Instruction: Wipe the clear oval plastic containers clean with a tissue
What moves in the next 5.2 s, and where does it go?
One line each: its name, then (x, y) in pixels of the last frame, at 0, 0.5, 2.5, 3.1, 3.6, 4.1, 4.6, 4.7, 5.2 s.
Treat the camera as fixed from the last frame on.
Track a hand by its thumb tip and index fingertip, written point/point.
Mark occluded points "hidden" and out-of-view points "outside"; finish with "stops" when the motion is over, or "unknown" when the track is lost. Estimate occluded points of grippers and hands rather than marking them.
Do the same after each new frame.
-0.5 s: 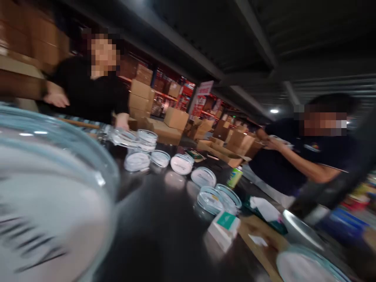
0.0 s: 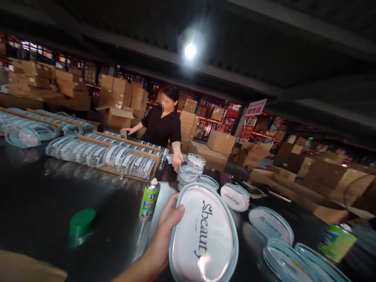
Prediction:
clear oval container with beauty logo: (203, 235) (188, 253) outside stops
white tissue: hidden outside hidden outside outside outside outside outside (201, 278)
green spray can: (149, 201) (149, 201) (145, 228) (138, 264) (148, 254) (153, 241) (143, 199) stops
left hand: (183, 205)/(184, 197) (182, 222)/(183, 221) (158, 204)/(162, 176) outside/(196, 276) outside/(195, 278) (171, 253)/(193, 217) (153, 191)/(145, 172) (156, 198)/(139, 175) outside/(168, 258)

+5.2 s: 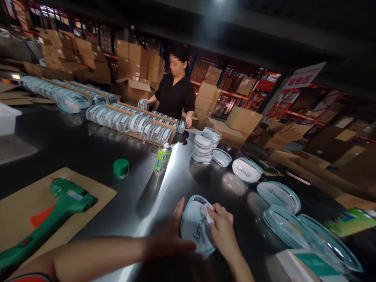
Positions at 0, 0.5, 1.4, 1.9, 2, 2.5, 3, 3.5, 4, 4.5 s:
white tissue: (207, 214) (210, 217) (195, 230) hidden hidden hidden (198, 240) (196, 238) (193, 237) hidden
left hand: (195, 248)/(183, 199) (193, 243)/(188, 204) (193, 234)/(188, 205) (193, 234)/(187, 205) (193, 234)/(188, 205) (193, 234)/(189, 206) stops
right hand: (211, 221)/(201, 214) (213, 226)/(201, 222) (203, 222)/(196, 224) (206, 221)/(200, 221) (203, 225)/(199, 224) (208, 227)/(201, 224) (204, 237)/(197, 237) (209, 219)/(201, 216) (205, 234)/(198, 236) (215, 229)/(205, 226)

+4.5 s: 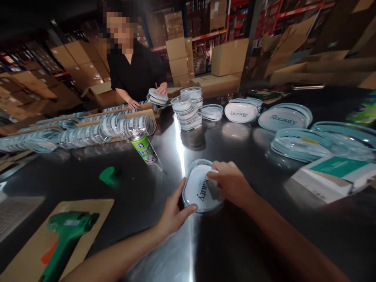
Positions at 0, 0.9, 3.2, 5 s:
clear oval container with beauty logo: (203, 186) (200, 184) (172, 146) (185, 167)
white tissue: hidden hidden (226, 144) (240, 143)
left hand: (196, 206)/(185, 179) (201, 210)/(182, 174) (183, 180)/(137, 142) (186, 202)/(141, 150)
right hand: (216, 188)/(207, 191) (190, 202)/(190, 198) (227, 153)/(212, 137) (248, 159)/(232, 150)

